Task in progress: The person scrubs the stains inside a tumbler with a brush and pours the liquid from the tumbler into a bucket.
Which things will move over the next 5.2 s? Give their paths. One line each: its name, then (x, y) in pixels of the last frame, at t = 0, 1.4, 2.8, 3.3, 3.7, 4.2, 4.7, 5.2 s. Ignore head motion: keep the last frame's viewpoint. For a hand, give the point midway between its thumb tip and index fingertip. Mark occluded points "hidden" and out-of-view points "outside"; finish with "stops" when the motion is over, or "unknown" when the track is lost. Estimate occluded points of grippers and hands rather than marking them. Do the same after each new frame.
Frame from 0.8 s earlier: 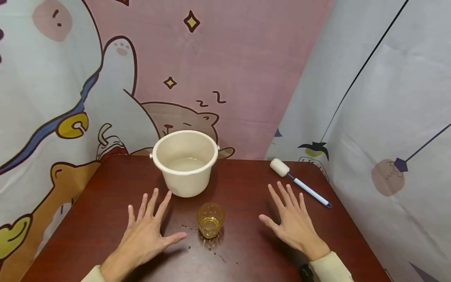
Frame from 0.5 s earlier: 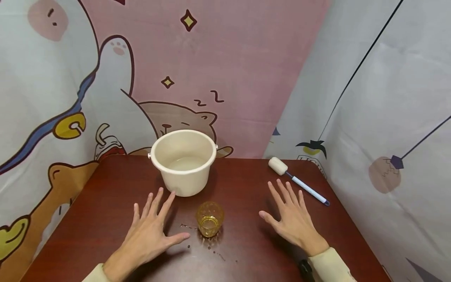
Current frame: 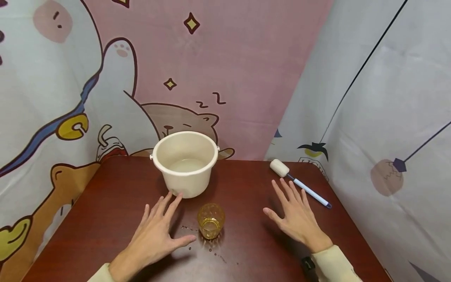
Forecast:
left hand: (193, 215) (205, 218) (212, 219) (215, 219) stops
right hand: (274, 196) (280, 191) (287, 185) (289, 183) (291, 181) (294, 180) (297, 179) (300, 180)

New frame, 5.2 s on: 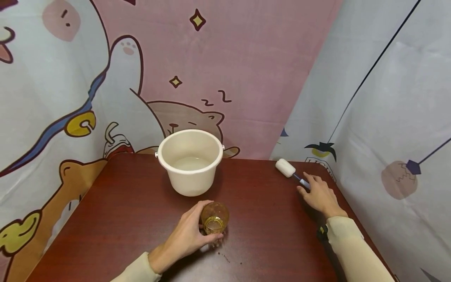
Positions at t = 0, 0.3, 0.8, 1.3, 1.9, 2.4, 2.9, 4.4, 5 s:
white sponge brush with blue handle: (304, 183) (304, 183) (304, 183) (303, 183) (305, 185) (301, 186) (294, 187) (272, 196) (264, 198)
right hand: (306, 181) (307, 182) (310, 182) (311, 186) (313, 187) (308, 188) (299, 188) (276, 197) (268, 199)

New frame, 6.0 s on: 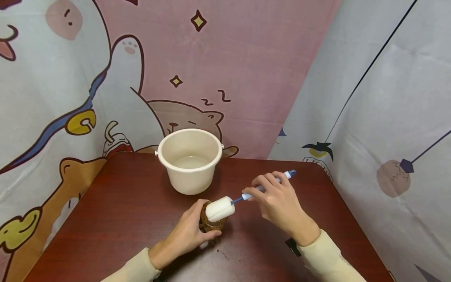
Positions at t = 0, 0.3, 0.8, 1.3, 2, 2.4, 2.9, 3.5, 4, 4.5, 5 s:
white sponge brush with blue handle: (249, 196) (243, 195) (234, 194) (227, 198) (226, 198) (227, 198) (229, 198) (233, 196) (231, 197) (228, 195) (230, 193)
right hand: (252, 194) (250, 191) (239, 193) (232, 198) (229, 199) (231, 200) (233, 197) (238, 193) (235, 195) stops

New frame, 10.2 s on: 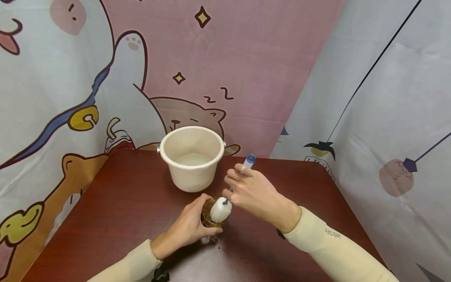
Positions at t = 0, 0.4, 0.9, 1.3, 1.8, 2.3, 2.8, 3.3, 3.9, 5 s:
right hand: (239, 188) (240, 190) (240, 195) (241, 197) (236, 199) (234, 194) (236, 189) (234, 186) (239, 189) (241, 195)

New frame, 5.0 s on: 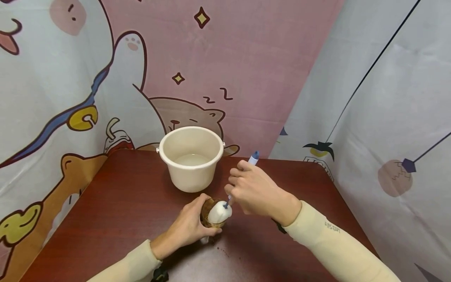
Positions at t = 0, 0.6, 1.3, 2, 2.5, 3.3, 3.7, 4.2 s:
right hand: (240, 195) (239, 198) (238, 197) (233, 194) (235, 193) (231, 191) (232, 191) (238, 192)

